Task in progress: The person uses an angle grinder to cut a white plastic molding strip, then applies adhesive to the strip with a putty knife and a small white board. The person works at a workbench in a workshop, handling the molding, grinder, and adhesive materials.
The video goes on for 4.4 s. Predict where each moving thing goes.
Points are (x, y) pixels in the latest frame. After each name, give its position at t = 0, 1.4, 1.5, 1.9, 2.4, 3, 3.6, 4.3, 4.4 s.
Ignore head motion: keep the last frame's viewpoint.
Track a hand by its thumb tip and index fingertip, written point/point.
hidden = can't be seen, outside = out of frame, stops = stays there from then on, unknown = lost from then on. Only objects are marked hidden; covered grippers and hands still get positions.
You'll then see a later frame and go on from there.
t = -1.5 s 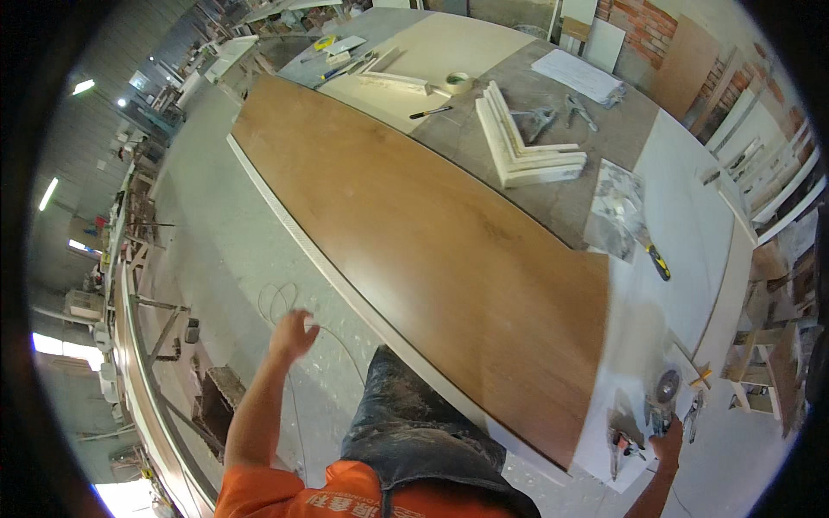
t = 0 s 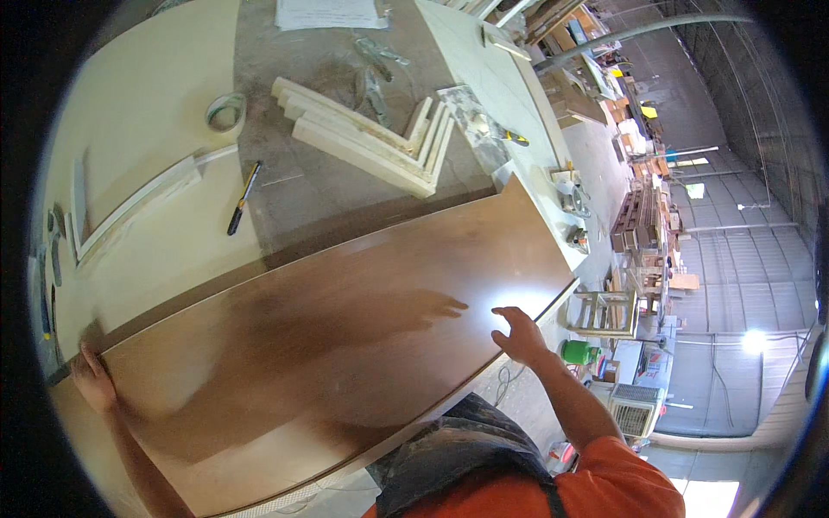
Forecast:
grey marbled tile with adhesive: (474, 129) (454, 133) (455, 132) (462, 118) (439, 302) (469, 385) (526, 315) (500, 326) (498, 326)
putty knife with black and yellow handle: (506, 135) (492, 133) (480, 143) (509, 135) (562, 348) (530, 433) (565, 384) (557, 330) (557, 328)
left hand: (87, 348)/(87, 348) (464, 154)/(460, 163) (466, 151)/(462, 158) (478, 129)/(469, 125) (452, 411)/(431, 365) (469, 485)/(456, 446) (539, 413)/(523, 351) (515, 366)/(500, 320) (513, 365)/(496, 318)
right hand: (496, 334)/(496, 310) (498, 143)/(491, 150) (489, 149)/(482, 152) (509, 145)/(502, 144) (573, 362)/(582, 332) (541, 447)/(533, 426) (566, 397)/(563, 382) (561, 334)/(559, 324) (561, 332)/(559, 322)

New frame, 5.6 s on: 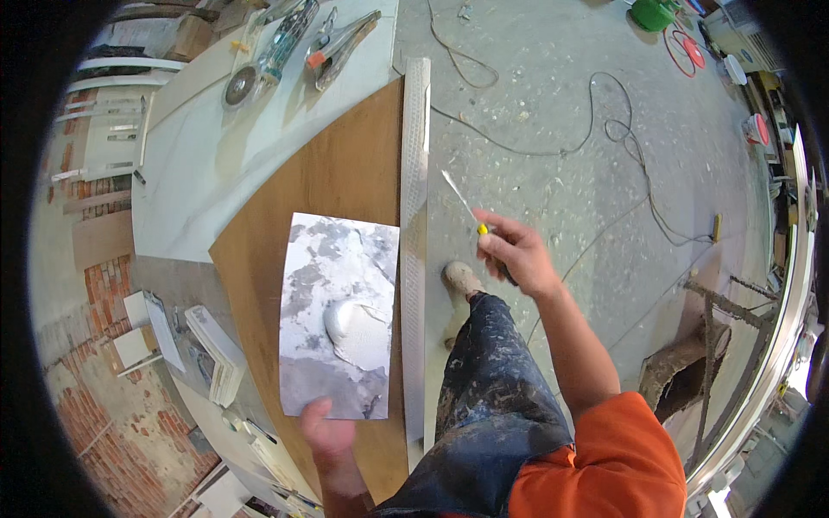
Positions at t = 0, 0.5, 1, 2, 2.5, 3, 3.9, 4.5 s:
grey marbled tile with adhesive: (338, 317) (339, 323) (345, 328) (352, 318) (347, 325) (347, 329) (347, 332) (349, 342)
putty knife with black and yellow handle: (481, 227) (448, 211) (466, 238) (442, 349) (475, 191) (448, 178) (456, 207) (445, 221)
left hand: (324, 407)/(307, 357) (327, 410)/(310, 359) (332, 412)/(318, 371) (365, 395)/(348, 361) (338, 403)/(324, 366) (333, 404)/(322, 369) (334, 403)/(319, 366) (335, 411)/(325, 378)
right hand: (481, 237)/(474, 216) (448, 225)/(447, 207) (466, 251)/(469, 230) (462, 358)/(440, 345) (477, 194)/(470, 186) (446, 186)/(445, 176) (456, 207)/(451, 200) (444, 229)/(446, 217)

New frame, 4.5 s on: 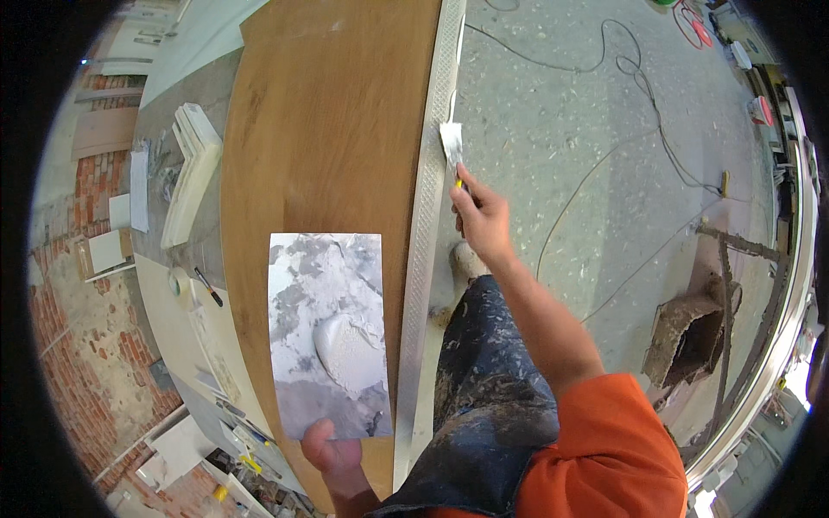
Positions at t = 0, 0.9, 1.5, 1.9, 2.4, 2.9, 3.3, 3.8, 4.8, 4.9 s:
putty knife with black and yellow handle: (457, 177) (415, 369) (483, 354) (498, 169) (476, 143) (470, 191) (476, 213) (446, 184) (453, 265) (422, 336)
left hand: (326, 431)/(306, 380) (378, 419)/(341, 381) (354, 412)/(329, 382) (333, 421)/(311, 376) (323, 422)/(308, 376) (321, 421)/(298, 374) (320, 423)/(305, 379) (316, 421)/(304, 378) (339, 427)/(325, 392) (343, 421)/(323, 387)
right hand: (455, 190)/(458, 170) (435, 383)/(412, 357) (501, 363)/(479, 345) (501, 172)/(491, 154) (473, 154)/(469, 136) (470, 205)/(471, 183) (479, 216)/(472, 199) (442, 193)/(442, 174) (455, 285)/(451, 261) (439, 350)/(421, 319)

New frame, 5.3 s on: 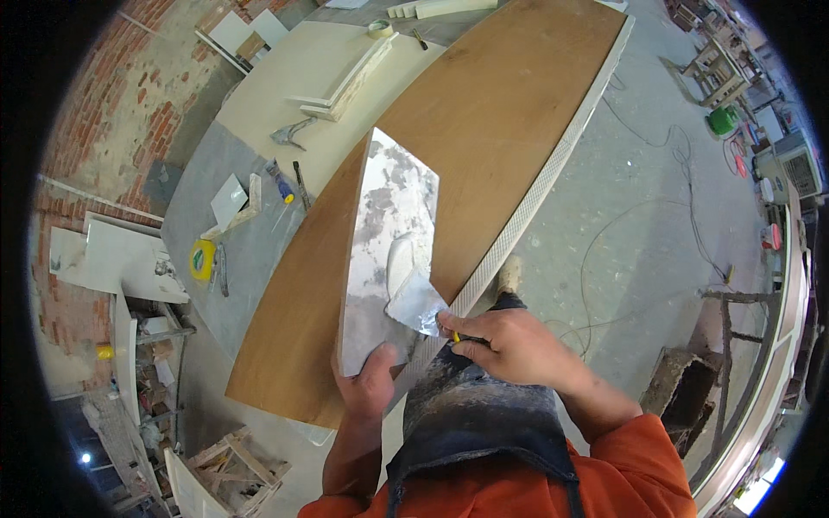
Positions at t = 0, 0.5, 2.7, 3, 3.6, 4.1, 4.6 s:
grey marbled tile with adhesive: (389, 253) (383, 247) (355, 263) (354, 262) (373, 261) (365, 270) (351, 259)
putty knife with black and yellow handle: (448, 330) (510, 303) (494, 233) (486, 248) (407, 308) (414, 341) (509, 242)
left hand: (385, 350)/(363, 306) (342, 326)/(340, 289) (309, 321)/(313, 285) (307, 320)/(313, 289) (355, 345)/(344, 304) (343, 330)/(338, 291) (306, 308)/(313, 274)
right hand: (463, 350)/(445, 318) (517, 321)/(510, 297) (490, 237)/(495, 227) (481, 254)/(489, 242) (415, 329)/(408, 299) (425, 363)/(418, 340) (511, 245)/(508, 231)

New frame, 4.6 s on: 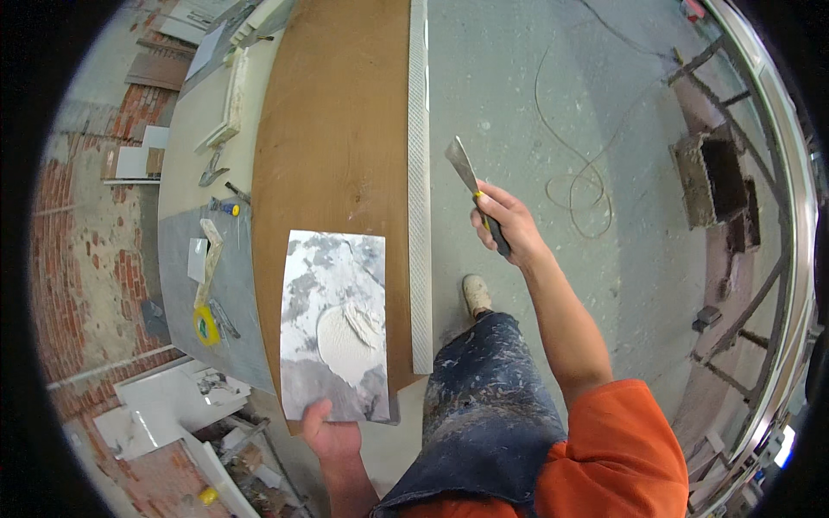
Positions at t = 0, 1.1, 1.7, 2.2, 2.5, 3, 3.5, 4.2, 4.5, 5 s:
grey marbled tile with adhesive: (334, 326) (334, 325) (331, 328) (331, 327) (325, 334) (292, 375) (314, 348) (307, 362) (306, 359) (292, 367)
putty knife with black and yellow handle: (478, 194) (454, 213) (445, 210) (448, 252) (438, 304) (361, 417) (468, 357) (458, 298) (467, 315) (495, 307)
left hand: (324, 404)/(310, 365) (314, 411)/(304, 371) (304, 406)/(299, 366) (303, 406)/(299, 365) (317, 406)/(304, 368) (337, 410)/(314, 375) (309, 395)/(298, 354) (285, 416)/(281, 380) (283, 413)/(278, 379) (285, 422)/(277, 393)
right hand: (481, 196)/(470, 184) (453, 229)/(455, 211) (446, 216)/(444, 199) (447, 262)/(450, 243) (451, 319)/(449, 294) (394, 414)/(376, 389) (482, 341)/(469, 319) (460, 302)/(456, 282) (467, 320)/(467, 299) (492, 312)/(493, 297)

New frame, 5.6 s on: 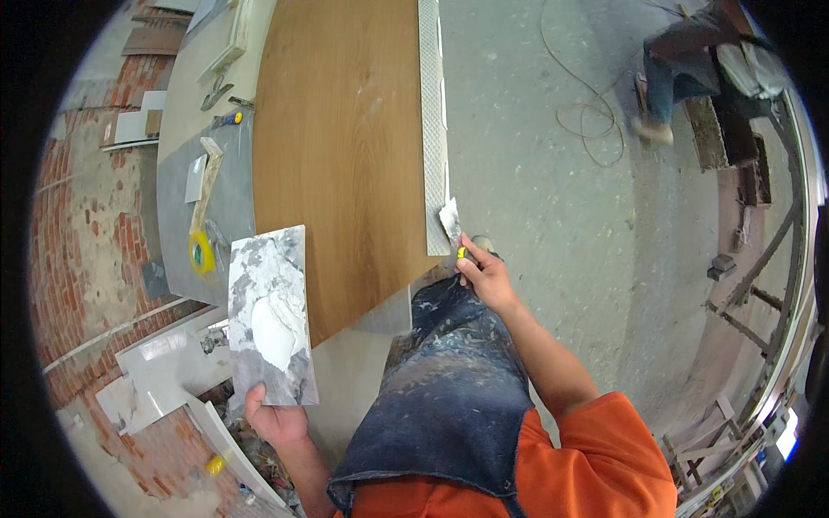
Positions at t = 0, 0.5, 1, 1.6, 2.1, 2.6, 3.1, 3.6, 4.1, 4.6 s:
grey marbled tile with adhesive: (271, 316) (272, 320) (279, 321) (285, 282) (288, 271) (262, 272) (262, 272) (262, 272) hidden hidden
putty knife with black and yellow handle: (460, 246) (488, 252) (621, 204) (361, 244) (351, 240) (348, 263) stops
small white tile: (196, 179) (196, 179) (196, 179) (196, 179) (196, 179) (224, 136) (222, 182) (237, 292) (182, 292) (694, 471)
putty knife with blue handle: (227, 120) (227, 120) (227, 120) (227, 120) (227, 120) (227, 120) (227, 120) (294, 60) (606, 355) (665, 517)
left hand: (258, 390)/(251, 351) (266, 390)/(258, 358) (290, 363)/(279, 342) (302, 319)/(299, 305) (312, 311)/(313, 294) (303, 325)/(316, 315) (240, 188)/(255, 172) (252, 331)/(249, 312) (239, 444)/(216, 416) (688, 459)/(693, 438)
right hand: (459, 262)/(461, 238) (491, 261)/(497, 243) (615, 213)/(610, 212) (337, 271)/(340, 263) (344, 252)/(339, 226) (267, 136)/(272, 141) (254, 171)/(263, 178) (307, 64)/(321, 65) (603, 389)/(606, 355) (659, 509)/(667, 504)

